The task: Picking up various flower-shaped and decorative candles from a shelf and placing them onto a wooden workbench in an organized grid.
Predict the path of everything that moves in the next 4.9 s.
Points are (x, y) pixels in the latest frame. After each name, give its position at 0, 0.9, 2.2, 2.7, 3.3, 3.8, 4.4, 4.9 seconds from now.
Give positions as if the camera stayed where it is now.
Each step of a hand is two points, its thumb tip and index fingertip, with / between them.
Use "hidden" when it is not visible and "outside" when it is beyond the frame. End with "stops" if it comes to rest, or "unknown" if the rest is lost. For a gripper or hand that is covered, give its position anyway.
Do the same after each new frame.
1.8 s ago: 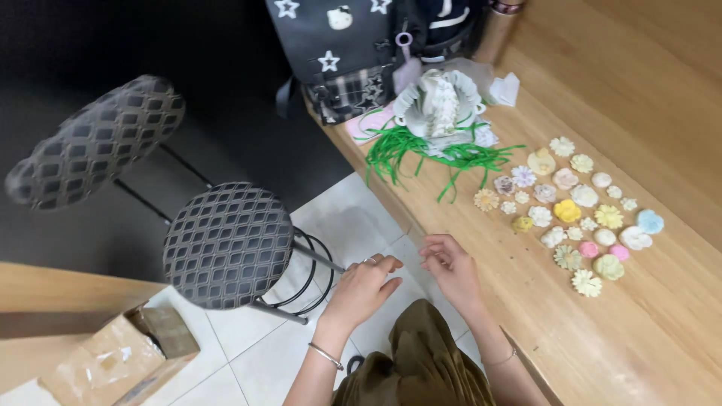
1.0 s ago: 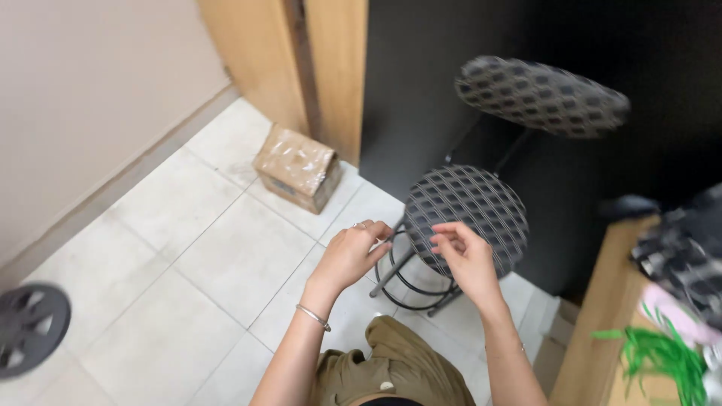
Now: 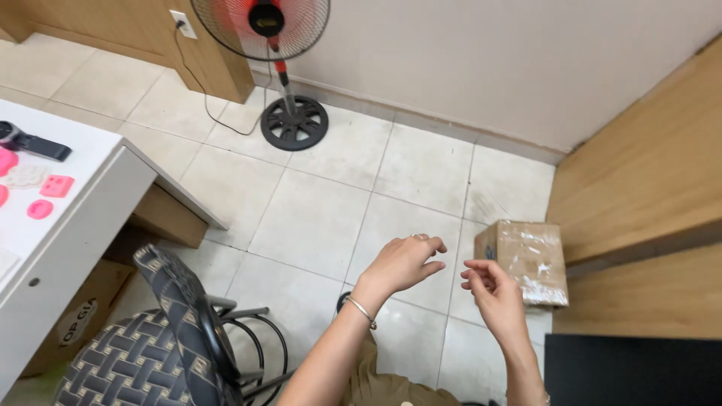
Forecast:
left hand: (440, 262)/(438, 252) (227, 133)/(223, 131) outside outside outside outside outside outside
right hand: (472, 273)/(465, 264) (247, 104)/(244, 104) outside outside outside outside outside outside

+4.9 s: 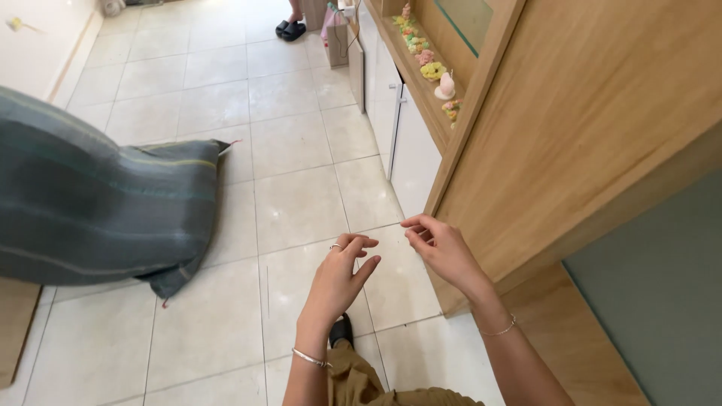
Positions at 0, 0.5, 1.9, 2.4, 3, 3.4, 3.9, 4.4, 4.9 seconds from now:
small round yellow flower candle: hidden hidden outside (403, 5) outside outside (312, 100) (249, 242) (192, 311)
thin pale candle wick: hidden hidden outside outside outside outside (300, 92) (238, 246) (178, 312)
left hand: (378, 260)/(375, 249) (359, 144)/(362, 133) outside (404, 17)/outside outside outside (307, 123)/(327, 106) (237, 249)/(256, 254) (183, 317)/(201, 334)
right hand: (407, 233)/(403, 227) (409, 134)/(407, 131) (378, 14)/(379, 4) (405, 23)/(425, 12) outside (356, 11)/outside (313, 122)/(328, 125) (252, 268)/(262, 275) (185, 350)/(204, 354)

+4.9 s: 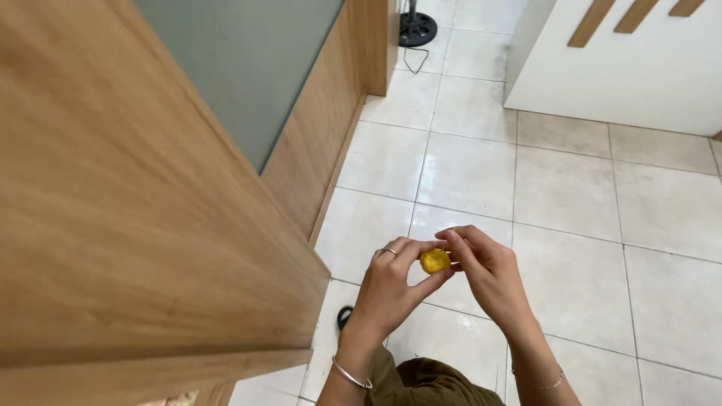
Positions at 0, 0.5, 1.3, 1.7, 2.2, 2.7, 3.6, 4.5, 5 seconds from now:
small round yellow flower candle: (434, 261) (471, 170) (478, 25) outside outside outside outside outside outside
thin pale candle wick: (432, 221) (511, 156) outside outside outside outside outside hidden hidden
left hand: (450, 273)/(436, 250) (484, 196)/(472, 165) (486, 49)/(481, 21) outside outside outside outside outside outside
right hand: (451, 235)/(438, 236) (536, 152)/(513, 153) (488, 42)/(495, 29) outside outside outside outside outside outside

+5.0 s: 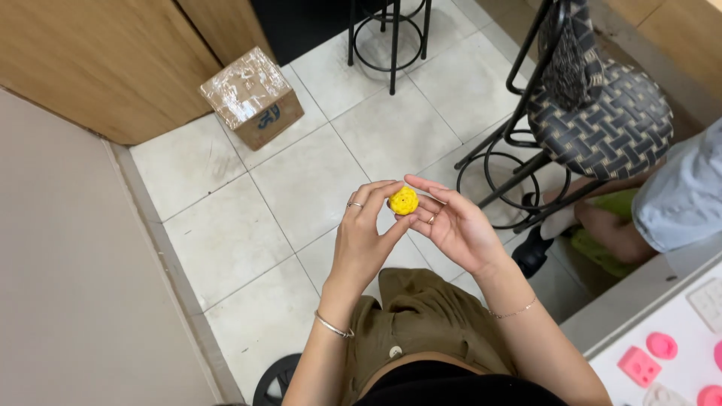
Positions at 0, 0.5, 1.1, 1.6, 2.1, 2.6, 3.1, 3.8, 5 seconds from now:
small round yellow flower candle: (404, 201) (357, 20) outside outside outside outside outside outside outside
left hand: (411, 217)/(401, 183) (357, 58)/(346, 21) outside outside outside outside outside outside outside
right hand: (437, 190)/(406, 180) (394, 40)/(371, 40) outside outside outside outside outside outside outside

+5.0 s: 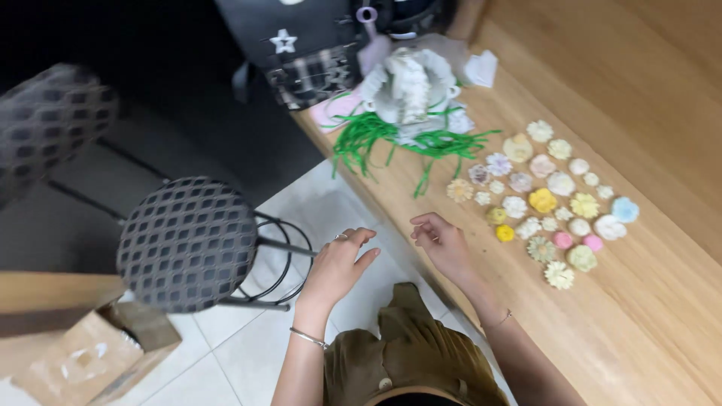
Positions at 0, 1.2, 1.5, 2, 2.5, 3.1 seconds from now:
left hand: (377, 253)/(370, 238) outside outside outside outside unknown
right hand: (420, 233)/(414, 223) outside outside outside outside unknown

